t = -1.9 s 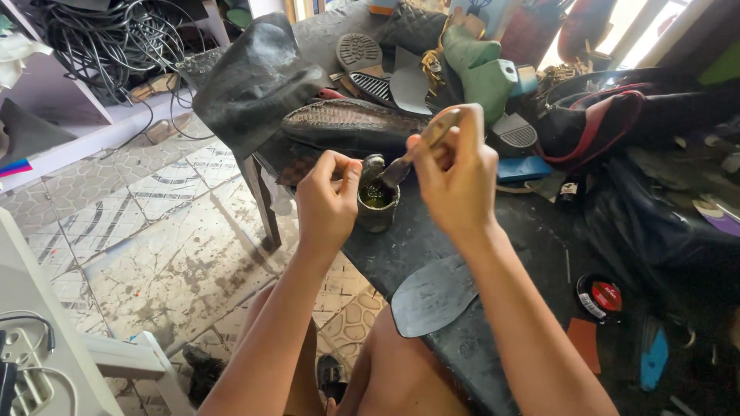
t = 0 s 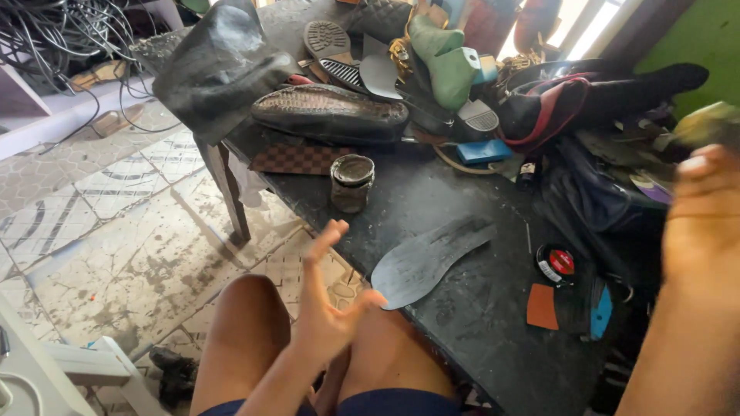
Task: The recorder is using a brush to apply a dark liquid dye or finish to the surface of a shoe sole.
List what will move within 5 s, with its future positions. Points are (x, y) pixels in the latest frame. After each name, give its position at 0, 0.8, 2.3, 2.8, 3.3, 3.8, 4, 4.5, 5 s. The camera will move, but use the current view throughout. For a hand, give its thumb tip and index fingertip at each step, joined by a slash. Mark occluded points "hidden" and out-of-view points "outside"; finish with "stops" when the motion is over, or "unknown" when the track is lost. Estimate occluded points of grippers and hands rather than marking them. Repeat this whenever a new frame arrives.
wooden-handled brush: (708, 129) (514, 202) (538, 204) (519, 200) (512, 186) (482, 198) (505, 213) (543, 199) (503, 198)
left hand: (383, 287)/(338, 231) (421, 302)/(380, 251) (423, 297)/(381, 250) (421, 296)/(381, 252) stops
right hand: (735, 179)/(719, 169) (494, 209)/(503, 207) (520, 205)/(536, 205) (500, 203)/(514, 202) (494, 191)/(512, 191) (475, 200)/(489, 197) (486, 216)/(495, 215) (532, 196)/(544, 195) (477, 208)/(482, 207)

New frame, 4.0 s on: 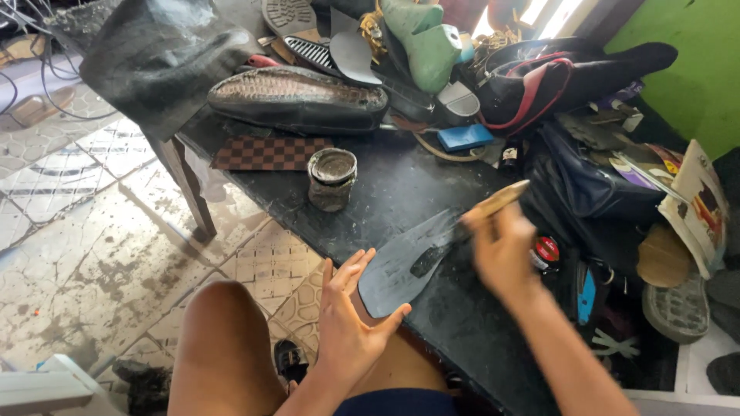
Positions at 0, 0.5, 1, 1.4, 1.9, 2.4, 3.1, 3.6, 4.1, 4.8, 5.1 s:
wooden-handled brush: (488, 208) (527, 193) (486, 194) (485, 207) (476, 228) (430, 277) (418, 275) (486, 243) (495, 255) (512, 260) (467, 251)
dark grey shoe sole: (412, 261) (417, 255) (412, 258) (412, 263) (412, 259) (420, 256) (418, 252) (434, 254) (437, 250) (452, 279) (435, 282)
left hand: (405, 305)/(362, 266) (406, 303)/(363, 265) (408, 305)/(363, 267) (407, 310)/(362, 271) (408, 309)/(361, 268) (402, 312)/(359, 261) (382, 306)/(361, 259) (415, 341)/(376, 281) (422, 208)/(425, 166) (398, 322)/(385, 231) (397, 317)/(360, 241)
right hand: (468, 213)/(478, 210) (516, 191)/(527, 188) (460, 205)/(464, 203) (462, 218)/(468, 215) (459, 232)/(461, 230) (424, 272)/(430, 267) (408, 273)/(417, 264) (465, 246)/(472, 241) (480, 259)/(486, 256) (487, 259)/(492, 257) (454, 250)/(462, 252)

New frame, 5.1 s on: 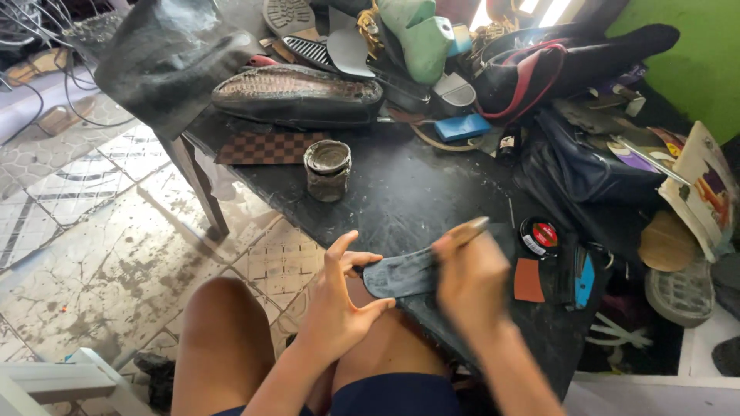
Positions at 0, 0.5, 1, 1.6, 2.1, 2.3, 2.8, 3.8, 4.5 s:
wooden-handled brush: (458, 238) (455, 233) (458, 218) (479, 188) (519, 248) (549, 224) (441, 224) (538, 177) (552, 157)
dark grey shoe sole: (425, 268) (420, 271) (417, 270) (424, 264) (427, 256) (417, 259) (402, 260) (409, 256) (411, 258)
left hand: (393, 304)/(354, 231) (390, 311)/(345, 254) (392, 317)/(348, 263) (387, 314)/(343, 262) (372, 313)/(329, 260) (371, 313)/(328, 260) (378, 312)/(334, 262) stops
right hand: (446, 238)/(453, 239) (444, 232)/(450, 231) (446, 221)/(451, 217) (465, 197)/(473, 193) (502, 216)/(514, 217) (522, 210)/(532, 209) (433, 226)/(434, 226) (502, 172)/(506, 172) (519, 149)/(524, 154)

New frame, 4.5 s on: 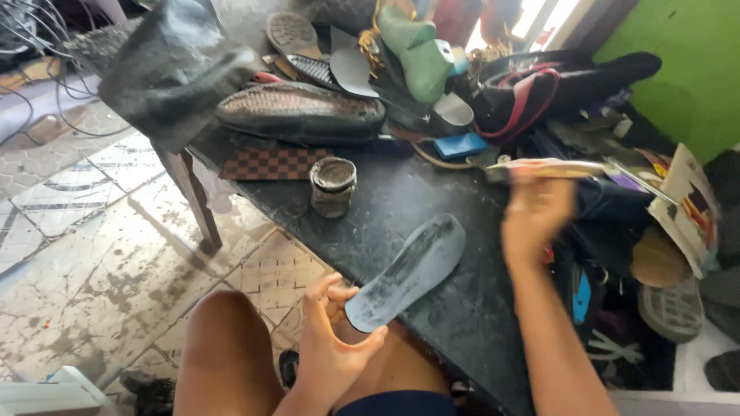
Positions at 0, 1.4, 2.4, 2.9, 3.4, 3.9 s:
wooden-handled brush: (548, 171) (441, 205) (507, 209) (540, 181) (572, 183) (565, 181)
dark grey shoe sole: (412, 272) (404, 275) (414, 260) (388, 249) (379, 227) (152, 179)
left hand: (382, 325)/(337, 272) (386, 322)/(338, 272) (387, 321)/(343, 272) (368, 324)/(313, 290) (364, 320)/(303, 307) (192, 260)/(116, 290)
right hand: (516, 163)/(521, 168) (428, 209)/(440, 199) (491, 213)/(501, 207) (527, 175)/(551, 173) (555, 175)/(581, 173) (548, 176)/(573, 173)

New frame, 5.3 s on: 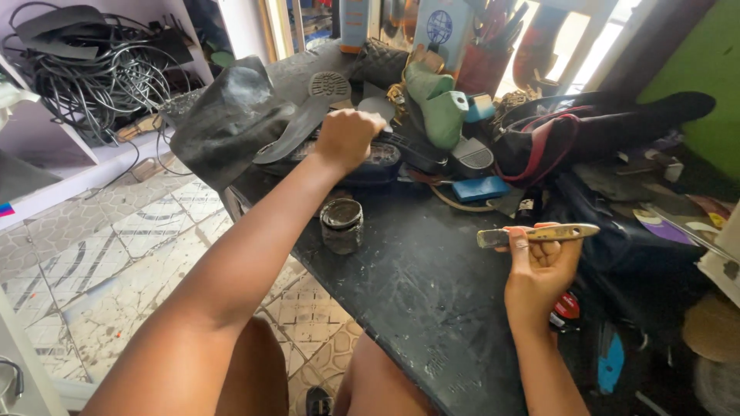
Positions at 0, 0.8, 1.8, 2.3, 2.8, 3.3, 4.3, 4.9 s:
wooden-handled brush: (538, 235) (554, 241) (367, 170) (341, 192) (339, 196) (371, 171) (612, 91) (478, 278)
dark grey shoe sole: (376, 110) (445, 304) (429, 305) stops
crusty round tin lid: (341, 213) (341, 213) (335, 194) (331, 195) (329, 194) (332, 197) (333, 212) (337, 217)
left hand: (365, 139)/(379, 132) (423, 391)/(421, 349) (316, 189)/(313, 196) (312, 185)/(318, 198) (309, 186)/(317, 200) (312, 190)/(319, 200) (323, 216)/(315, 220) (452, 410)/(386, 314)
right hand: (516, 232)/(540, 226) (539, 236)/(568, 230) (380, 148)/(396, 139) (333, 200)/(341, 187) (332, 198)/(343, 190) (380, 147)/(393, 145) (628, 114)/(604, 112) (479, 269)/(491, 266)

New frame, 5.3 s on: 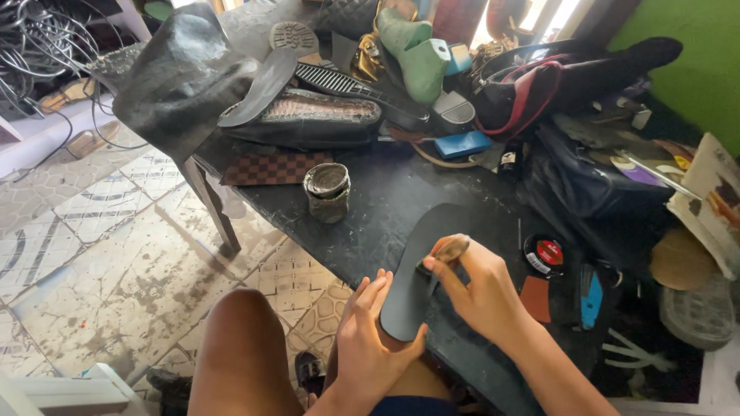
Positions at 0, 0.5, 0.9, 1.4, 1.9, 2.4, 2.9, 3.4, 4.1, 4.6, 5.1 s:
wooden-handled brush: (444, 254) (441, 253) (472, 205) (474, 187) (472, 176) (448, 184) (432, 194) (457, 188) (479, 183) (435, 223) (458, 224)
left hand: (422, 323)/(383, 277) (414, 320)/(378, 280) (415, 321)/(377, 279) (414, 323)/(375, 279) (414, 320)/(377, 276) (413, 320)/(378, 276) (413, 321)/(377, 277) (413, 320)/(378, 307) stops
right hand: (429, 260)/(437, 252) (438, 247)/(440, 245) (456, 211)/(464, 207) (456, 194)/(466, 194) (453, 182)/(467, 185) (435, 188)/(442, 187) (418, 211)/(425, 208) (442, 203)/(448, 200) (456, 195)/(461, 197) (428, 223)/(434, 219) (436, 238)/(439, 238)

